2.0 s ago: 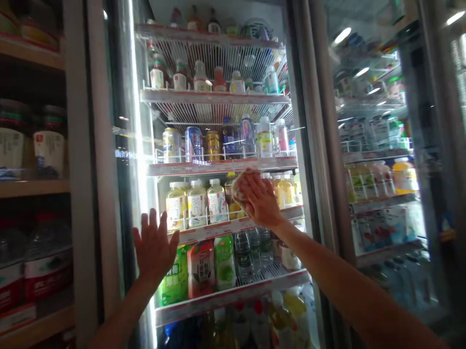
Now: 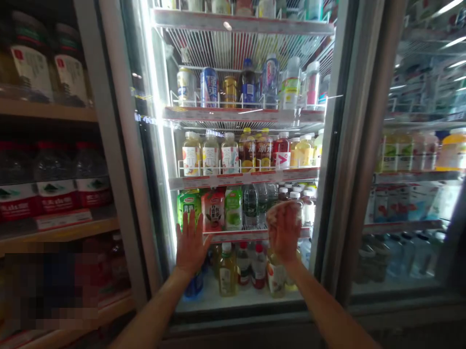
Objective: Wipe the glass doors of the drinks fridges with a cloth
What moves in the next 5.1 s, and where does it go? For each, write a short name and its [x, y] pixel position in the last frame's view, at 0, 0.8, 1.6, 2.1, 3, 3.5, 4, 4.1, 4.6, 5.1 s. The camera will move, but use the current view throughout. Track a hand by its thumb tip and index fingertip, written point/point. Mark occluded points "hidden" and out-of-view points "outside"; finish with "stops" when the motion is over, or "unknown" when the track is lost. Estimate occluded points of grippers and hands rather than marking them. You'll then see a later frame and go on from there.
pale patterned cleaning cloth: [281, 214] [252, 200] [221, 213] [244, 176] [268, 178] [315, 168] [270, 166] [300, 150] [297, 143] [283, 148]
left hand: [210, 232]/[202, 214] [206, 236]/[202, 219] [200, 240]/[201, 223] [194, 221]/[188, 202] [202, 214]/[196, 194] [215, 195]/[208, 176] [215, 195]/[208, 176] stops
right hand: [274, 227]/[278, 210] [256, 213]/[252, 197] [229, 218]/[218, 207] [239, 198]/[238, 179] [264, 190]/[263, 172] [303, 178]/[317, 159] [275, 176]/[273, 157] [289, 166]/[295, 145] [288, 160]/[296, 139] [284, 158]/[283, 139]

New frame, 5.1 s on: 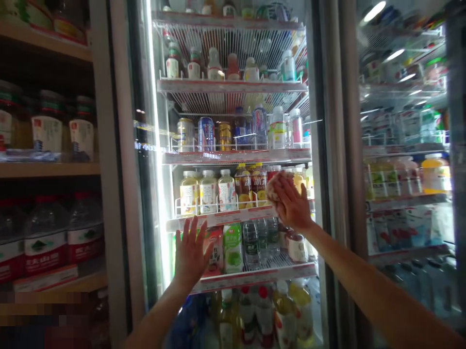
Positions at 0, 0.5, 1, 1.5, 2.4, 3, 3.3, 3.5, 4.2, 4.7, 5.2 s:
pale patterned cleaning cloth: [277, 187] [300, 165] [289, 151] [266, 136] [247, 120] [214, 158] [201, 138] [191, 131] [191, 147] [215, 143] [184, 135]
left hand: [210, 240]/[206, 222] [202, 214]/[199, 195] [195, 191]/[193, 177] [182, 162]/[177, 146] [178, 168]/[172, 150] [178, 176]/[172, 157] [165, 193]/[164, 175] [146, 201]/[142, 185] [211, 162]/[201, 144] [218, 157]/[222, 142] [211, 153]/[206, 134]
right hand: [280, 197]/[277, 179] [289, 177]/[297, 157] [285, 161]/[291, 143] [269, 145]/[267, 126] [237, 130]/[241, 111] [222, 163]/[215, 143] [200, 152]/[196, 132] [185, 150]/[181, 131] [261, 157]/[262, 139] [266, 156]/[267, 142] [266, 158]/[267, 141]

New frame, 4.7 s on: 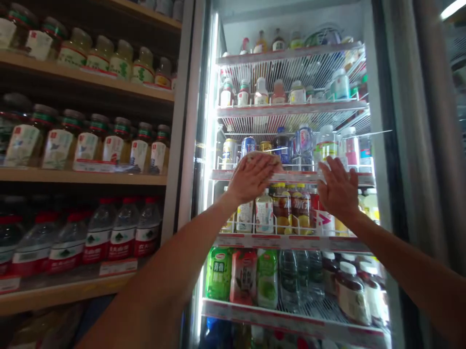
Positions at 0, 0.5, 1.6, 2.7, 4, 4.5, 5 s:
pale patterned cleaning cloth: [261, 163] [233, 155] [273, 178] [368, 267] [237, 279] [230, 294] [318, 333]
left hand: [262, 177]/[267, 161] [256, 172]/[253, 154] [288, 202]/[293, 184] [379, 301]/[402, 289] [237, 313]/[249, 299] [216, 311]/[212, 288] [209, 348]/[213, 314]
right hand: [317, 179]/[317, 163] [316, 180]/[317, 162] [337, 192]/[340, 172] [428, 261]/[428, 230] [313, 319]/[303, 291] [219, 324]/[217, 296] [312, 339]/[305, 310]

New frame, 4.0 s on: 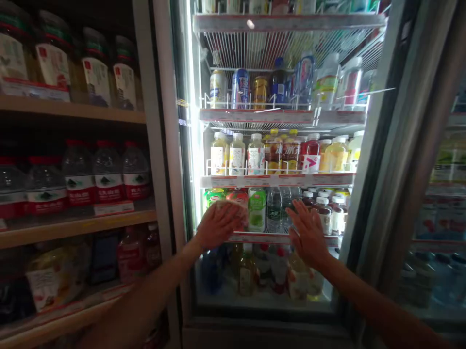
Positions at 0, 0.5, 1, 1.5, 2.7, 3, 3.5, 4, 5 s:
pale patterned cleaning cloth: [230, 210] [224, 220] [293, 238] [276, 273] [346, 221] [355, 218] [339, 220] [291, 219] [283, 193]
left hand: [230, 233]/[240, 223] [213, 233]/[208, 216] [209, 255]/[210, 235] [277, 270]/[271, 256] [271, 239]/[269, 233] [235, 225]/[235, 218] [231, 232]/[230, 215] [228, 234]/[228, 216] [214, 235]/[209, 217]
right hand: [291, 227]/[287, 209] [216, 239]/[213, 221] [287, 243]/[285, 226] [283, 263]/[273, 244] [325, 230]/[338, 213] [334, 221]/[345, 206] [314, 226]/[327, 212] [285, 230]/[285, 213] [264, 210]/[267, 193]

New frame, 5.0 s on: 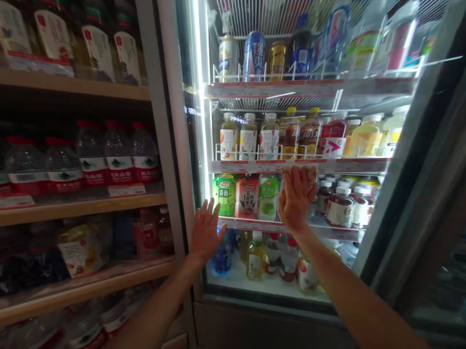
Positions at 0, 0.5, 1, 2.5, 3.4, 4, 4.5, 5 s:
pale patterned cleaning cloth: [299, 179] [216, 198] [204, 176] [303, 139] [360, 149] [355, 132] [321, 141] [372, 119]
left hand: [223, 222]/[218, 203] [195, 225]/[190, 206] [181, 218]/[173, 198] [250, 168]/[243, 144] [249, 168]/[243, 143] [249, 169]/[242, 143] [249, 170]/[243, 146] [245, 170]/[243, 148]
right hand: [276, 198]/[281, 179] [220, 211]/[204, 198] [205, 194]/[189, 184] [290, 162]/[288, 139] [338, 163]/[345, 139] [338, 147]/[348, 120] [315, 159]/[309, 137] [336, 144]/[345, 116]

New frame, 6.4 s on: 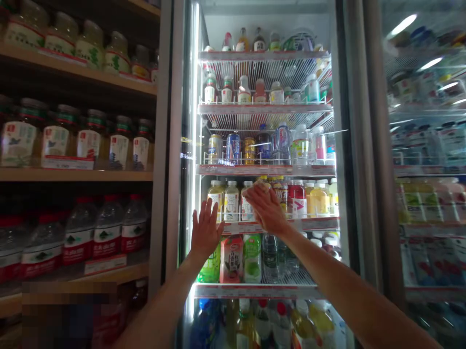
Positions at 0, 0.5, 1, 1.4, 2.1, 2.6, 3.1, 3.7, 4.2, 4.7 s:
pale patterned cleaning cloth: [256, 193] [240, 192] [199, 170] [199, 160] [237, 168] [233, 157] [242, 175] [189, 194] [205, 209] [235, 167]
left hand: [222, 220]/[217, 202] [249, 213]/[248, 195] [214, 181]/[207, 166] [216, 170]/[211, 157] [249, 182]/[246, 170] [240, 169]/[241, 153] [245, 186]/[251, 173] [206, 201]/[199, 187] [215, 221]/[211, 205] [245, 178]/[245, 162]
right hand: [253, 209]/[243, 194] [249, 203]/[248, 183] [288, 196]/[287, 181] [289, 197]/[287, 180] [293, 191]/[294, 176] [293, 191]/[294, 176] [295, 191]/[294, 176] [294, 191]/[294, 177] [293, 193]/[295, 179] [317, 192]/[317, 177]

